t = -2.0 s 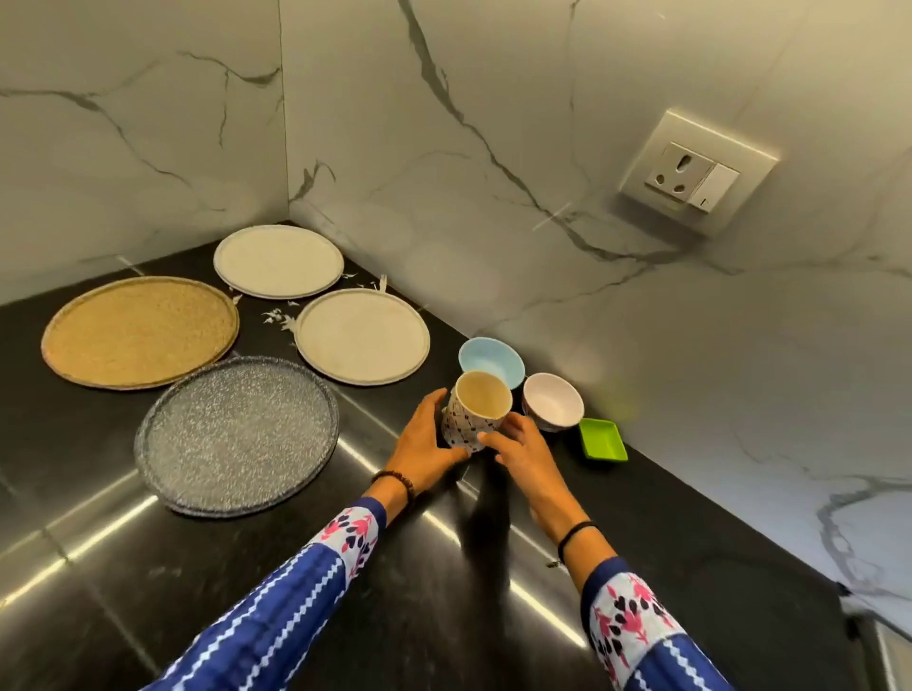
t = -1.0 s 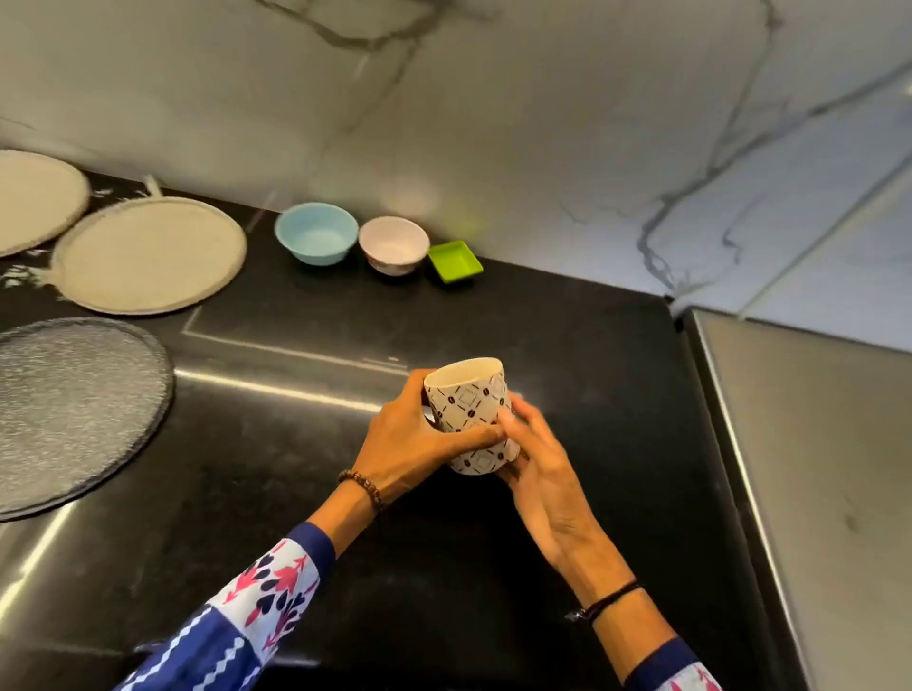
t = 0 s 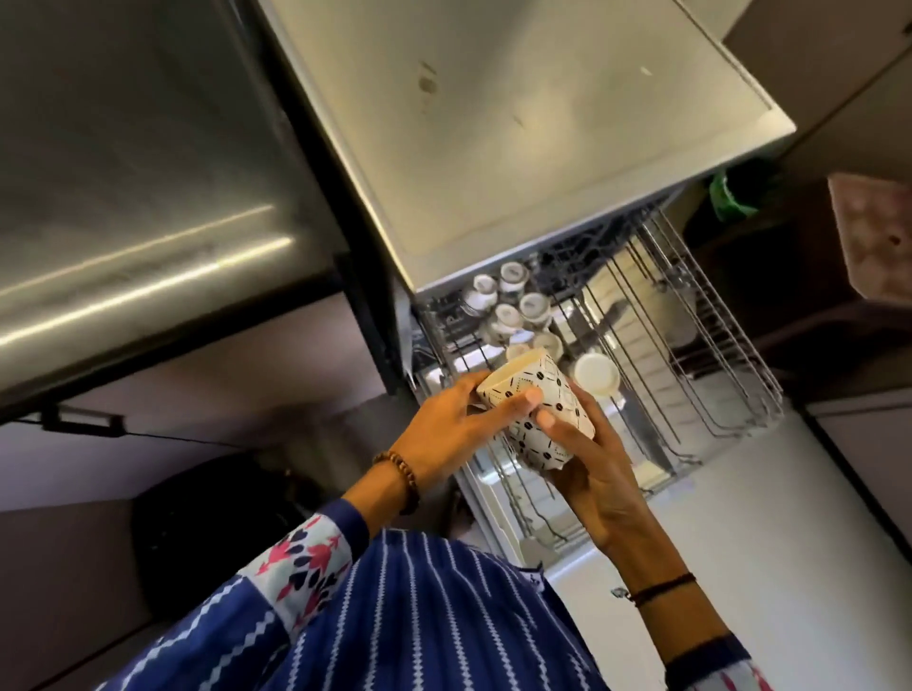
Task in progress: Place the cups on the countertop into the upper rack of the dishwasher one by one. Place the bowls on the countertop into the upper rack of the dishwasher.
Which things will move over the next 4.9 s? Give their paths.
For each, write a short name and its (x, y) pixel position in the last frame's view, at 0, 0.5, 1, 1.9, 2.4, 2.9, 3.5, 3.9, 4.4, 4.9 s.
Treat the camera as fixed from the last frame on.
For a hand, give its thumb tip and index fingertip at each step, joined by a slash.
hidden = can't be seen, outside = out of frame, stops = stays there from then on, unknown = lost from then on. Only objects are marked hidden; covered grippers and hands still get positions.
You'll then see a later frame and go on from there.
white mug with black diamond pattern: (536, 409) (606, 436) (590, 429) hidden hidden hidden hidden hidden hidden hidden
small green square bowl: outside outside outside outside outside outside outside outside outside (34, 121)
left hand: (536, 393)/(516, 373) (504, 465)/(505, 428) (501, 464)/(505, 431) (510, 425)/(516, 414) (296, 300)/(303, 283) outside outside outside outside (12, 143)/(18, 113)
right hand: (539, 423)/(548, 381) (591, 455)/(620, 419) (580, 449)/(607, 411) (548, 426)/(561, 404) (322, 318)/(323, 296) outside outside outside outside (62, 101)/(74, 118)

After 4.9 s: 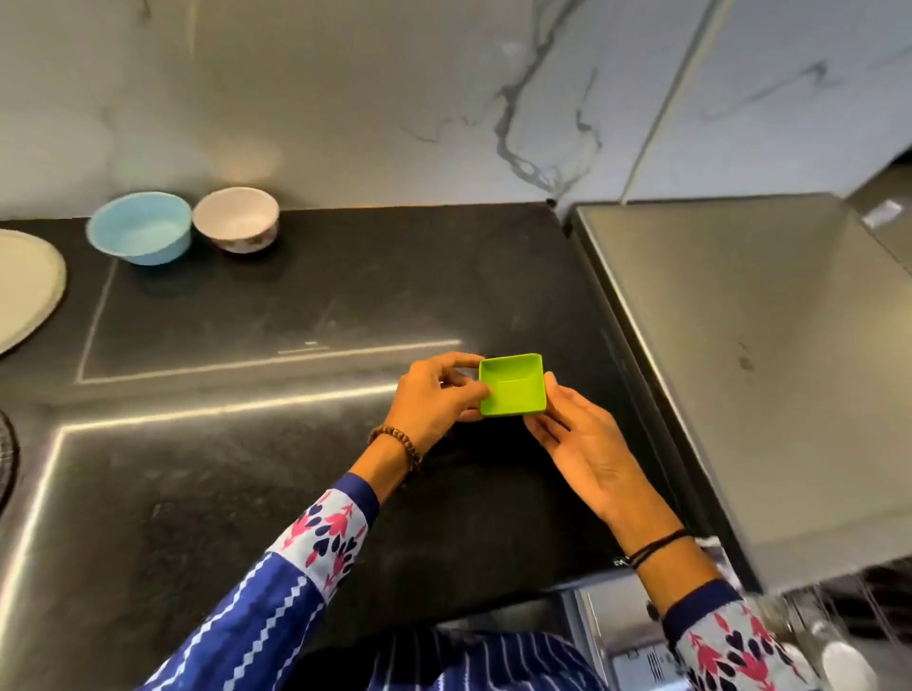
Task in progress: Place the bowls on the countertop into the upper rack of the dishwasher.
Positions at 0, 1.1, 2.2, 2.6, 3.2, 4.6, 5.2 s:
small green square bowl: (512, 385) (911, 624) (836, 553) (861, 567) stops
left hand: (484, 392)/(488, 366) (887, 630)/(874, 613) (807, 575)/(806, 572) (846, 598)/(850, 593) (909, 583)/(911, 569) (251, 279)/(215, 260) (218, 232)/(198, 219)
right hand: (548, 382)/(529, 380) outside/(892, 615) (830, 568)/(850, 551) (838, 584)/(846, 574) outside (288, 232)/(281, 231) (280, 212)/(278, 211)

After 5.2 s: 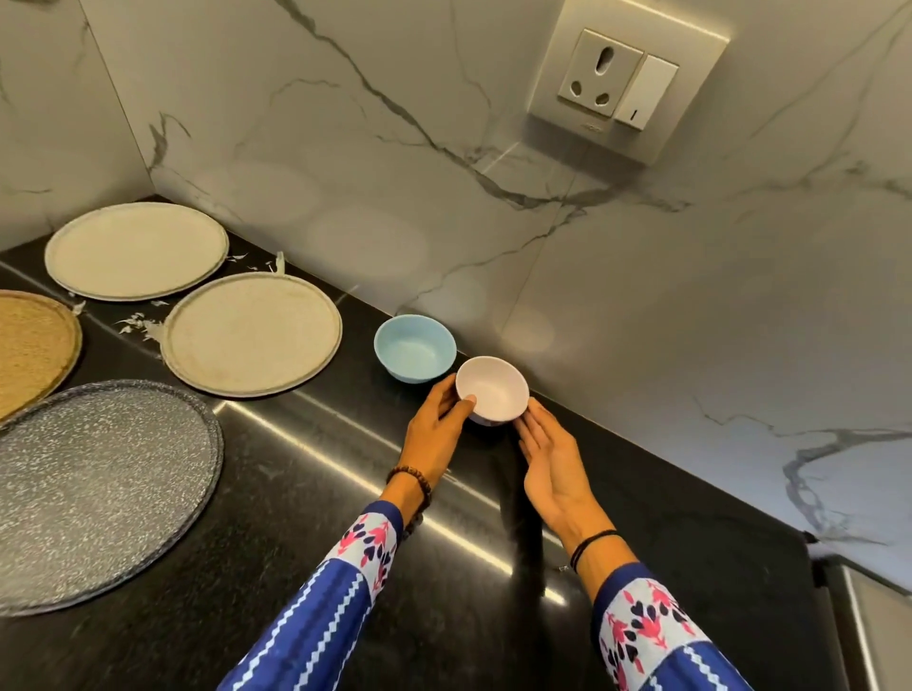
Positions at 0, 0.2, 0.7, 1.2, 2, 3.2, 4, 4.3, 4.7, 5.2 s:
pale pink floral bowl: (492, 390) (501, 417) (575, 584) outside outside outside outside outside stops
left hand: (472, 399)/(460, 372) (477, 416)/(466, 393) (536, 571)/(539, 545) outside unknown
right hand: (532, 409)/(525, 397) (548, 442)/(536, 427) (630, 621)/(611, 594) outside unknown

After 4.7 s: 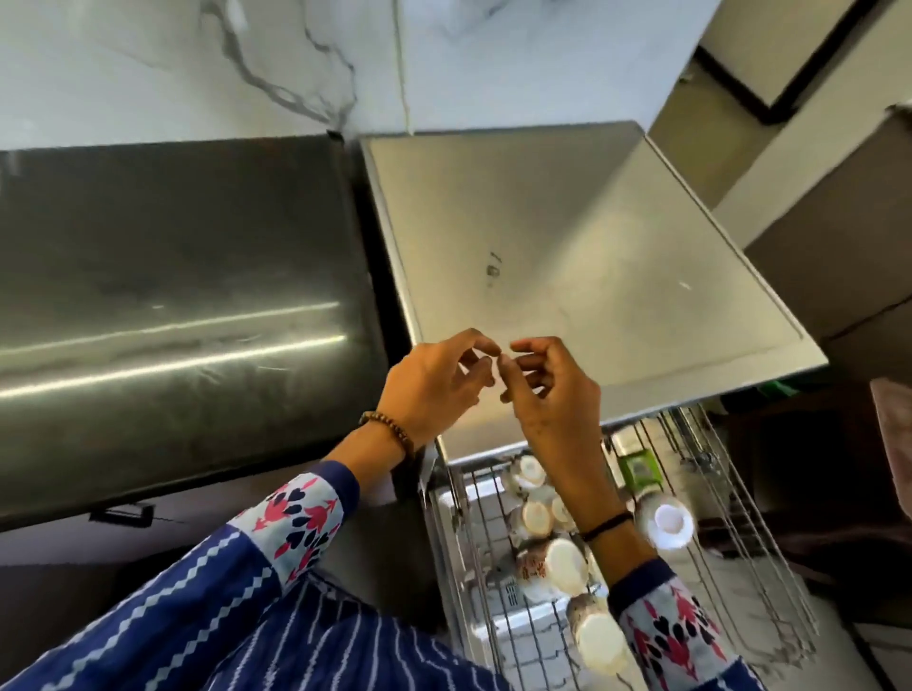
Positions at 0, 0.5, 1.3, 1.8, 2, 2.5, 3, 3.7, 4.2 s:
light blue bowl: outside outside outside outside outside outside (59, 288) (406, 526) (609, 661)
left hand: (488, 360)/(498, 354) (158, 263)/(166, 258) outside outside outside outside outside/(16, 286) (343, 537)/(361, 502) (552, 650)/(568, 638)
right hand: (505, 357)/(516, 346) (169, 267)/(178, 252) outside outside outside outside (80, 240)/(74, 247) (474, 501)/(427, 479) (682, 663)/(620, 613)

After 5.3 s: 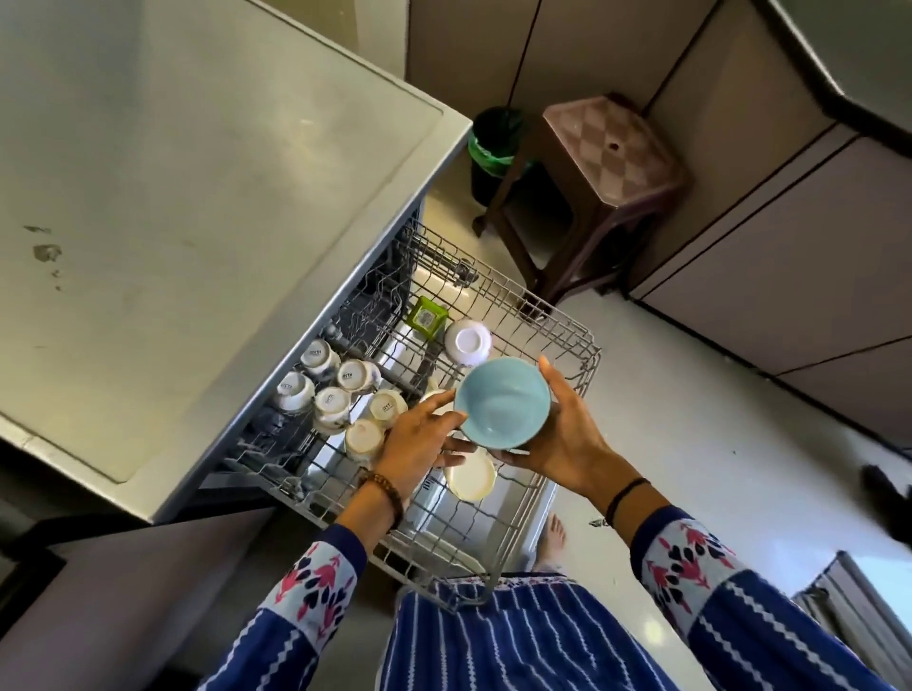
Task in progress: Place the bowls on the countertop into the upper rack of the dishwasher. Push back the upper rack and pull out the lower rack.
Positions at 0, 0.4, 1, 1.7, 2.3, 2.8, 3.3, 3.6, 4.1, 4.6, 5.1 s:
light blue bowl: (503, 403) (516, 373) (517, 361) (506, 363) (356, 269) stops
wire dishwasher rack with side cup shelves: (420, 399) (420, 399) (420, 399) (420, 399) (420, 399) (438, 395) (377, 353) (343, 334) (306, 312) (297, 303) (308, 319)
left hand: (464, 413)/(461, 392) (498, 388)/(486, 377) (528, 419)/(522, 410) (523, 472)/(526, 464) (531, 511)/(539, 515) (518, 504)/(516, 504) (434, 450)/(432, 451) (381, 420)/(381, 417) (338, 397)/(328, 393) (315, 380)/(313, 375) (352, 380)/(324, 371)
right hand: (543, 363)/(498, 386) (534, 332)/(508, 362) (526, 385)/(524, 339) (527, 394)/(522, 352) (558, 445)/(563, 459) (554, 443)/(558, 448) (490, 389)/(488, 400) (440, 360)/(437, 369) (393, 330)/(387, 329) (360, 313)/(356, 322) (363, 369)/(348, 351)

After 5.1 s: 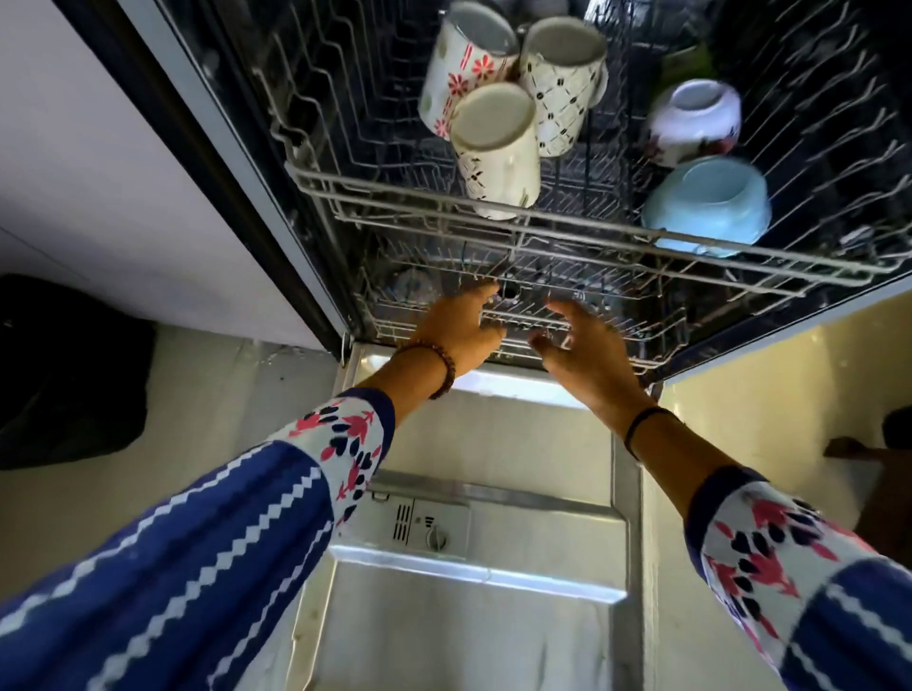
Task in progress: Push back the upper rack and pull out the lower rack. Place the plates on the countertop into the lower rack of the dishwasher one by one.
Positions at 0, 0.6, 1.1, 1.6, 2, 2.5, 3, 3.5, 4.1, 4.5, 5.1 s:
wire dishwasher rack with plate tines: (520, 306) (511, 309) (443, 456) (465, 628) outside hidden hidden hidden hidden hidden hidden
left hand: (502, 326)/(496, 280) (495, 354)/(496, 323) (473, 441)/(476, 433) outside/(457, 684) outside outside unknown
right hand: (529, 335)/(546, 302) (508, 366)/(527, 317) (505, 453)/(514, 420) outside outside outside unknown

